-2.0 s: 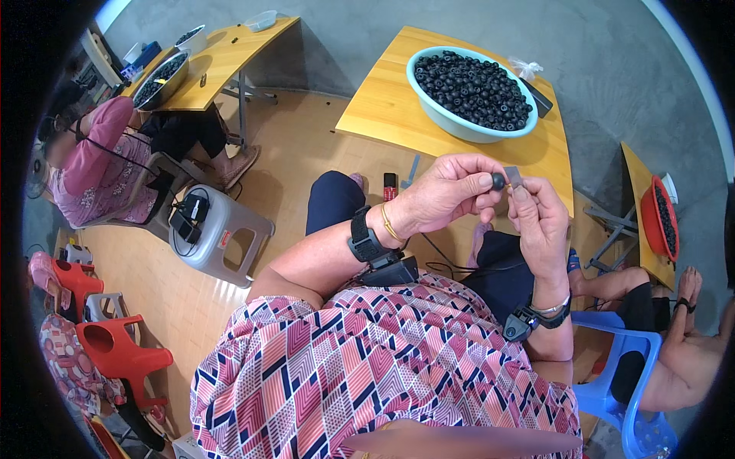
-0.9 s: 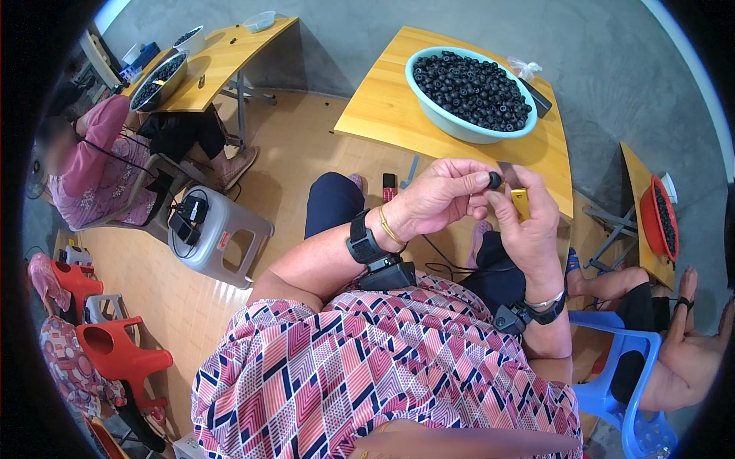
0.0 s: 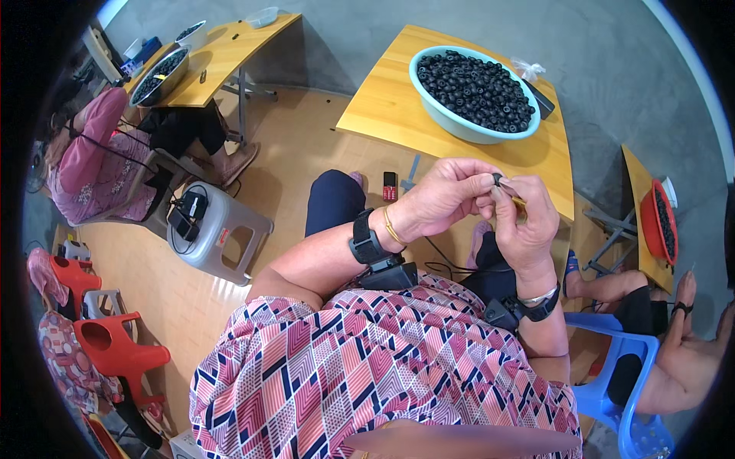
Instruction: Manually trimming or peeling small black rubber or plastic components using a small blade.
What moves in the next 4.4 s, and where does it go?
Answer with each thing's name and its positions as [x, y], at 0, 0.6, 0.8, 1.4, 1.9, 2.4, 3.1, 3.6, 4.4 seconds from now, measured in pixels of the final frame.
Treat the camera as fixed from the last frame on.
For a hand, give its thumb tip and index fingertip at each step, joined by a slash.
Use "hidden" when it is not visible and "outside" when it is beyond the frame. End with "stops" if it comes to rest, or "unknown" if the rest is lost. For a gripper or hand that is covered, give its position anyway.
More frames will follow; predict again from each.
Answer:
small blade with yellow handle: [514, 197] [516, 183] [507, 183] [505, 181] [493, 188] [508, 180] [501, 184] [491, 191] [511, 204]
right hand: [499, 192]/[505, 184] [520, 186]/[511, 183] [508, 185]/[500, 188] [506, 184]/[500, 189] [492, 193]/[490, 201] [508, 184]/[500, 190] [501, 188]/[497, 197] [490, 195]/[486, 203] [494, 197]/[499, 185]

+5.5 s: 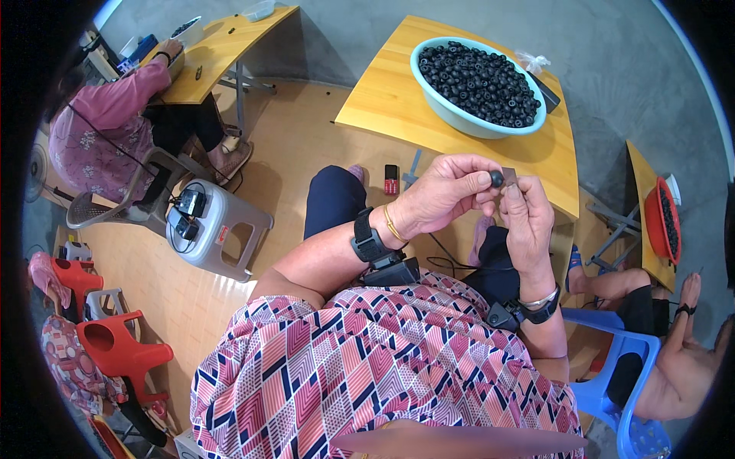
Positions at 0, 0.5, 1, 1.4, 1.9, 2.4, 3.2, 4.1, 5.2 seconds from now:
small blade with yellow handle: [512, 187] [508, 184] [519, 199] [508, 202] [518, 203] [509, 202] [518, 210] [566, 237] [532, 192]
small black rubber component: [496, 178] [495, 181] [495, 182] [494, 184] [493, 182] [493, 181] [501, 200] hidden hidden
left hand: [485, 176]/[502, 175] [485, 179]/[500, 175] [485, 179]/[501, 180] [485, 181]/[497, 186] [481, 178]/[497, 183] [481, 179]/[494, 186] [495, 193]/[499, 206] [450, 105]/[442, 95] [502, 160]/[514, 168]
right hand: [510, 190]/[500, 191] [505, 189]/[496, 196] [506, 192]/[512, 182] [496, 197]/[502, 191] [500, 196]/[509, 185] [495, 193]/[499, 187] [501, 208]/[504, 191] [559, 235]/[553, 237] [519, 187]/[524, 173]

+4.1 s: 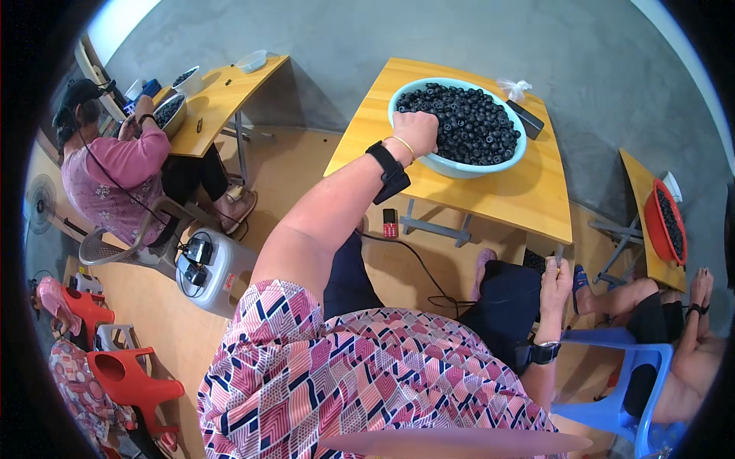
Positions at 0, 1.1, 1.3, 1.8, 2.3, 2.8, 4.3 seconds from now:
small blade with yellow handle: [558, 263] [504, 231] [504, 231] [507, 235] [503, 242] [507, 246] [496, 230]
small black rubber component: hidden [483, 211] [482, 225] [485, 224] [485, 225] [488, 228] [481, 229]
left hand: [431, 149]/[422, 139] [473, 203]/[487, 208] [479, 217]/[491, 222] [475, 216]/[487, 222] [474, 225]/[485, 227] [475, 226]/[486, 231] [469, 225]/[486, 224]
right hand: [551, 262]/[546, 265] [489, 228]/[493, 214] [491, 228]/[491, 221] [486, 234]/[493, 220] [487, 235]/[490, 225] [487, 238]/[494, 230] [496, 231]/[490, 245]

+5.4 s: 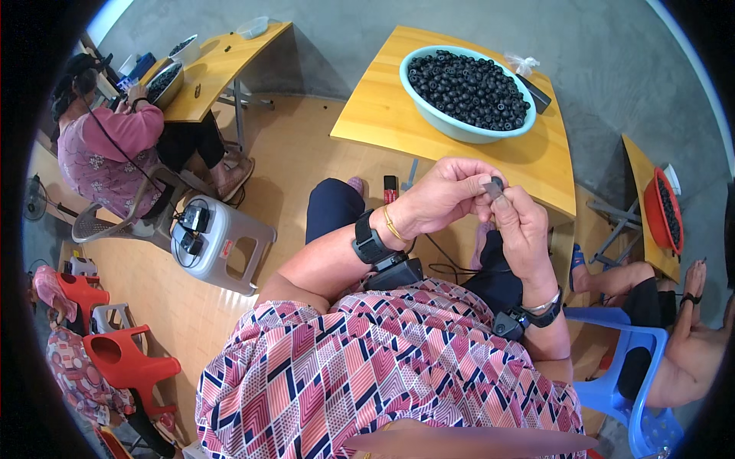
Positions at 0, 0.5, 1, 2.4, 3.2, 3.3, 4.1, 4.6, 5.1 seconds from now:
small blade with yellow handle: [498, 197] [512, 187] [507, 188] [510, 204] [499, 206] [506, 205] [512, 212] [572, 251] [565, 240]
small black rubber component: [496, 184] [496, 186] [493, 186] [496, 186] [490, 175] [492, 176] [499, 199] hidden hidden
left hand: [487, 182]/[500, 185] [484, 182]/[497, 188] [484, 181]/[498, 186] [485, 182]/[498, 189] [477, 172]/[492, 181] [478, 172]/[495, 182] [488, 191]/[497, 200] [446, 128]/[444, 132] [429, 97]/[425, 93]
right hand: [499, 199]/[495, 210] [511, 189]/[505, 203] [506, 190]/[500, 205] [497, 197]/[502, 184] [488, 195]/[493, 189] [488, 195]/[497, 188] [493, 208]/[497, 191] [563, 248]/[572, 244] [555, 239]/[554, 236]

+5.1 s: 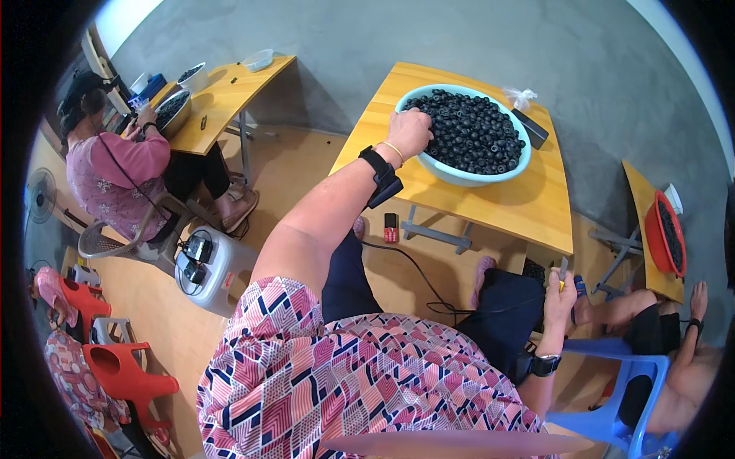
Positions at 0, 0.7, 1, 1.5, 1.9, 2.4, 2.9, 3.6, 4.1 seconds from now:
small blade with yellow handle: [562, 278] [538, 253] [519, 252] [515, 252] [517, 253] [523, 263] [522, 281] [527, 285] [503, 250]
small black rubber component: hidden [477, 198] [474, 231] [489, 245] [491, 244] [494, 256] [495, 259] [481, 243] [473, 250]
left hand: [426, 139]/[422, 134] [468, 190]/[486, 188] [458, 222]/[479, 231] [476, 236]/[494, 241] [476, 235]/[496, 241] [479, 252]/[501, 248] [477, 256]/[503, 250] [468, 239]/[488, 243] [459, 246]/[483, 245]
right hand: [551, 277]/[551, 274] [523, 254]/[525, 245] [496, 252]/[504, 228] [496, 253]/[496, 234] [492, 259]/[497, 235] [498, 264]/[494, 247] [499, 271]/[503, 263] [499, 263]/[510, 255] [505, 256]/[496, 258]

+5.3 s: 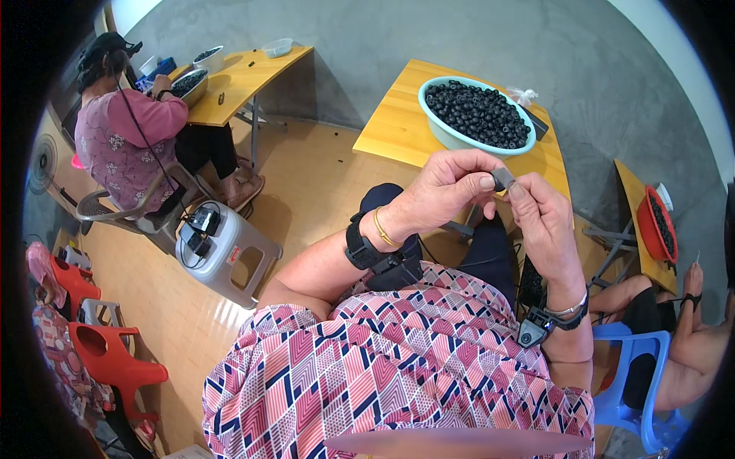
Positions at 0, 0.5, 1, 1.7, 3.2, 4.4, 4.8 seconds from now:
small blade with yellow handle: [511, 186] [513, 183] [540, 183] [533, 200] [525, 203] [519, 177] [520, 177]
right hand: [514, 189]/[505, 198] [516, 187]/[507, 199] [524, 182]/[521, 180] [510, 194]/[520, 185] [510, 196]/[518, 185] [521, 179]/[510, 185] [521, 178]/[510, 189]

